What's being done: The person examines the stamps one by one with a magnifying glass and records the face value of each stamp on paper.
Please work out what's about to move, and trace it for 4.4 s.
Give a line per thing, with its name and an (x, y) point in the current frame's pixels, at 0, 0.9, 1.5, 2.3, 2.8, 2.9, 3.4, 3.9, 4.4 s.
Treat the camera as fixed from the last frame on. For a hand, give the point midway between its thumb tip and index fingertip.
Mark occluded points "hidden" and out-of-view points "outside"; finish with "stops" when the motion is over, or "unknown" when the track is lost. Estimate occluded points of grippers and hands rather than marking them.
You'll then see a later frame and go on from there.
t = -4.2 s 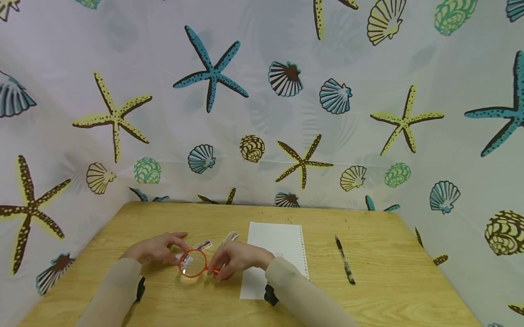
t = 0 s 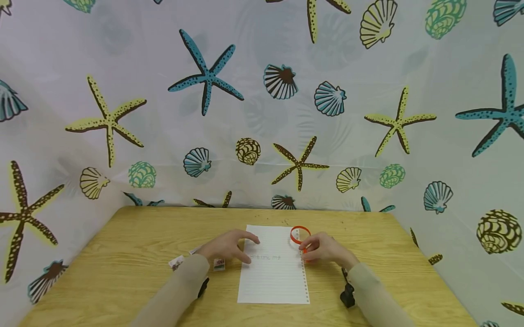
red magnifying glass: (301, 238) (315, 240) stops
black pen: (344, 271) (344, 271) (344, 271) (344, 271) (344, 271) (344, 271) (340, 261) stops
right hand: (283, 245) (295, 245) (295, 245) (299, 240) (310, 238) (311, 239) stops

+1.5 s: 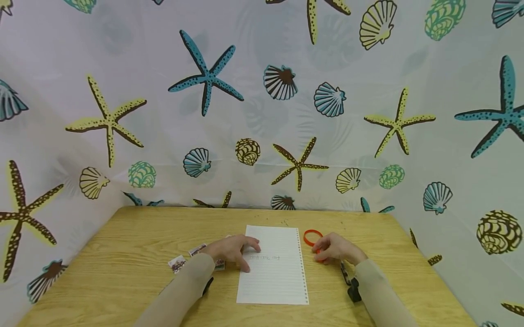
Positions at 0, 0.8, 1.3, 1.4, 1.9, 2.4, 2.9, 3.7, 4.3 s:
black pen: (343, 267) (343, 267) (343, 267) (343, 267) (340, 261) (339, 260) (338, 260) (336, 254) (321, 247)
right hand: (295, 245) (299, 240) (309, 238) (310, 240) (312, 244) (310, 244) (311, 244) (309, 238) (301, 230)

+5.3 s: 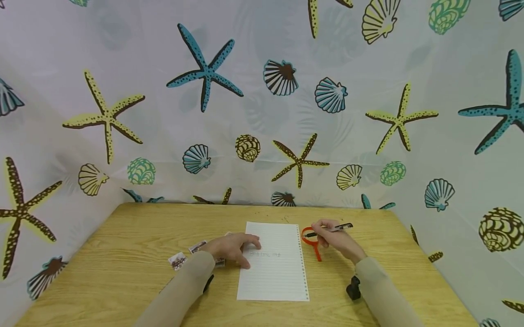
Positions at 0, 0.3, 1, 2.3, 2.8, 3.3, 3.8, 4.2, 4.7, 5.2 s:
black pen: (328, 231) (322, 232) (311, 239) stops
right hand: (295, 224) (288, 223) (274, 236) (275, 239) stops

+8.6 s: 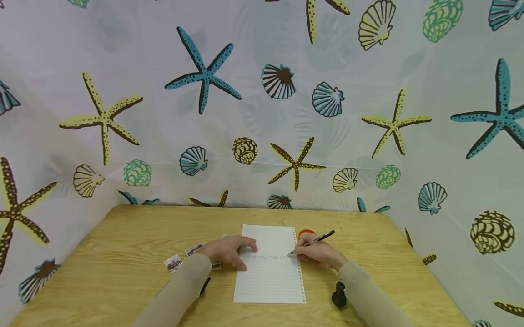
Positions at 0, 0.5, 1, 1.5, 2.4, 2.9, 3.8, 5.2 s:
black pen: (312, 243) (312, 242) (311, 243) (311, 242) (312, 241) (311, 242) (312, 240) (307, 254)
right hand: (279, 243) (281, 242) (279, 243) (280, 243) (280, 243) (280, 243) (281, 241) (282, 229)

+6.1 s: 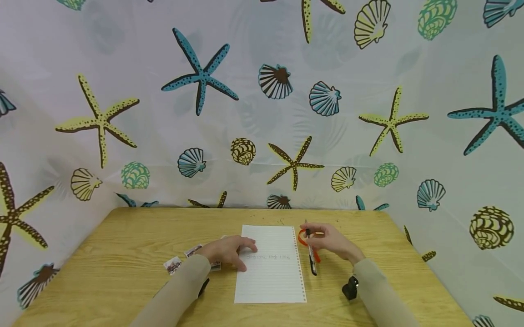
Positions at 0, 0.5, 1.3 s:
black pen: (310, 250) (321, 249) (330, 252)
right hand: (286, 225) (295, 227) (304, 233)

